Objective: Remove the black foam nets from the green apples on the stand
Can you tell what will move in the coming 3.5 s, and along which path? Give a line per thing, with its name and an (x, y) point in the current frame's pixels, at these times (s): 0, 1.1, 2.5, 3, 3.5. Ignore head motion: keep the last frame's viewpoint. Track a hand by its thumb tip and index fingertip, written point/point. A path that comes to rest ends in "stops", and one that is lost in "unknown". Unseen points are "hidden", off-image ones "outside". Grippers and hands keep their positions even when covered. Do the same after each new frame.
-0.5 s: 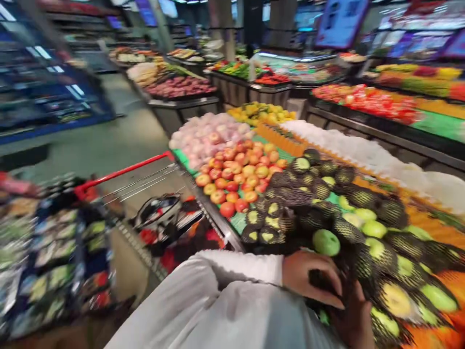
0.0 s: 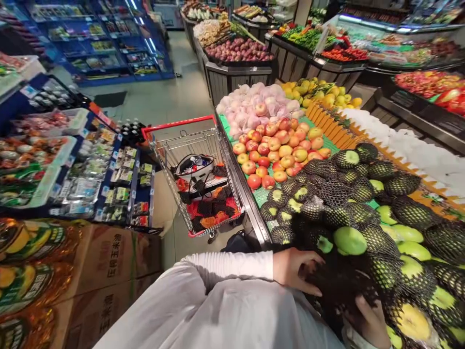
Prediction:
bunch of black foam nets: (336, 285) (324, 192) stops
green apple: (349, 240) (349, 240) (331, 271) (333, 269) (334, 262)
black foam net: hidden (366, 240) (321, 258) (320, 258) (336, 274)
left hand: (328, 305)/(323, 273) (353, 227)/(353, 227) unknown

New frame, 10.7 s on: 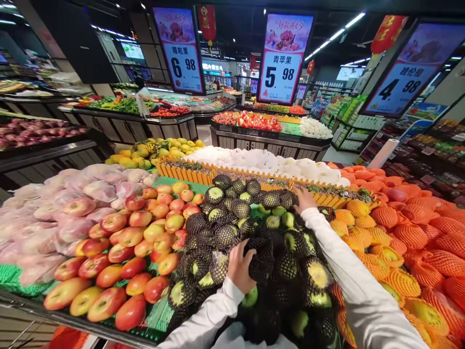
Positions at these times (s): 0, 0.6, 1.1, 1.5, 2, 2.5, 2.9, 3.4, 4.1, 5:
bunch of black foam nets: (260, 259) (260, 256) (260, 259) (260, 259) (260, 259) (258, 255) (216, 265) (205, 275) (239, 280) (252, 256)
green apple in black net: (289, 199) (276, 189) (274, 198) stops
green apple: hidden hidden (293, 202) (293, 202) (293, 203) (317, 256) (290, 311) (265, 296) (279, 309) (279, 309)
black foam net: hidden hidden hidden hidden hidden hidden hidden hidden (263, 315) (284, 325)
left hand: (258, 269)/(256, 254) (258, 267)/(256, 254) (257, 268)/(255, 254) (258, 269)/(256, 254) (256, 269)/(255, 255) (248, 268)/(250, 253) (215, 265)/(205, 256) (206, 280)/(197, 271) (244, 293)/(235, 276) (267, 299)/(273, 283)
right hand: (295, 207)/(294, 189) (273, 201)/(278, 179) (259, 217)/(251, 205) (282, 204)/(285, 201) (284, 215)/(289, 205) (335, 255)/(304, 241) (284, 314)/(294, 279) (271, 308)/(255, 283) (285, 314)/(285, 312) (301, 337)/(311, 344)

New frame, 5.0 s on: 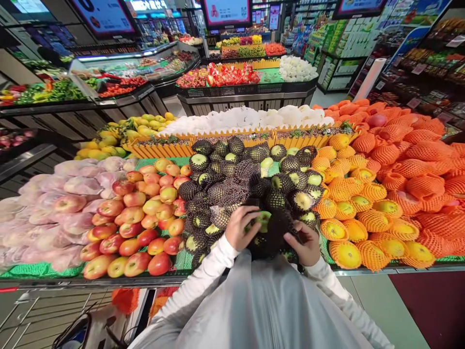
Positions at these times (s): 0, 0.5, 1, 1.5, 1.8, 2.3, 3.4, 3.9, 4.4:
green apple: (263, 220) (263, 220) (263, 220) (263, 220) (263, 220) (263, 220) (262, 238) (256, 243) (260, 237)
black foam net: (273, 234) (268, 246) (268, 252) (262, 250) (264, 250) (266, 237) (266, 247) (256, 244) (260, 237)
left hand: (258, 222)/(261, 211) (264, 244)/(260, 241) (254, 232)/(256, 241) (254, 252)/(253, 238) (246, 224)/(247, 229) (255, 223)/(256, 223) (256, 236)/(264, 235) unknown
right hand: (286, 236)/(294, 239) (269, 244)/(271, 231) (282, 244)/(282, 241) (272, 244)/(275, 249) (286, 246)/(284, 250) (277, 218)/(276, 218) (282, 235)/(272, 228) (271, 230)/(261, 230) (266, 258)/(270, 219)

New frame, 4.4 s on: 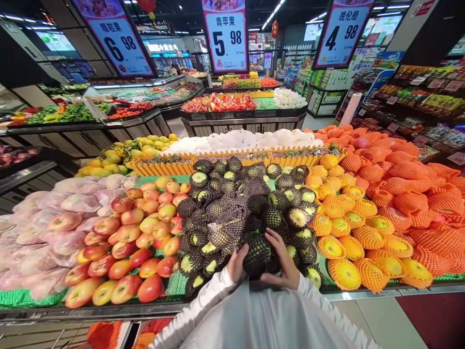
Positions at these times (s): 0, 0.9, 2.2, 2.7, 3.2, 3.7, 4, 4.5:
green apple: (257, 254) (301, 204) hidden hidden hidden hidden hidden hidden
black foam net: (257, 255) (301, 205) hidden hidden hidden hidden hidden hidden
green apple: hidden hidden (273, 169) (273, 169) (277, 161) (282, 148) (294, 202) (269, 238)
left hand: (247, 243)/(255, 241) (249, 237)/(251, 219) (249, 239)/(251, 220) (251, 238)/(250, 220) (249, 239)/(250, 219) (248, 239)/(250, 218) (246, 236)/(249, 222) (224, 223)/(220, 222)
right hand: (263, 277)/(267, 236) (297, 207)/(300, 195) (258, 172)/(261, 171) (261, 177)/(264, 175) unknown

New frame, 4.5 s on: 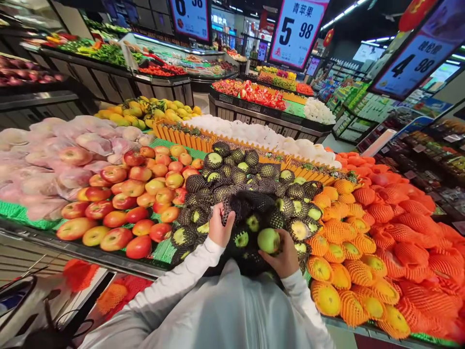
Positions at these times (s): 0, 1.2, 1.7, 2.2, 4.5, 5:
green apple: (269, 240) (259, 238) (259, 238) (259, 238) (261, 251) (261, 247)
black foam net: hidden (263, 266) (264, 260) (259, 263) (260, 253) (260, 249)
left hand: (232, 212)/(228, 209) (257, 262)/(258, 249) (253, 252)/(243, 248) (256, 251)/(255, 252) (250, 239)/(259, 247) (247, 237)/(257, 238)
right hand: (261, 251)/(273, 230) (275, 264)/(272, 259) (286, 249)/(268, 247) (274, 248)/(271, 246) (269, 260)/(266, 249) (259, 268)/(271, 235)

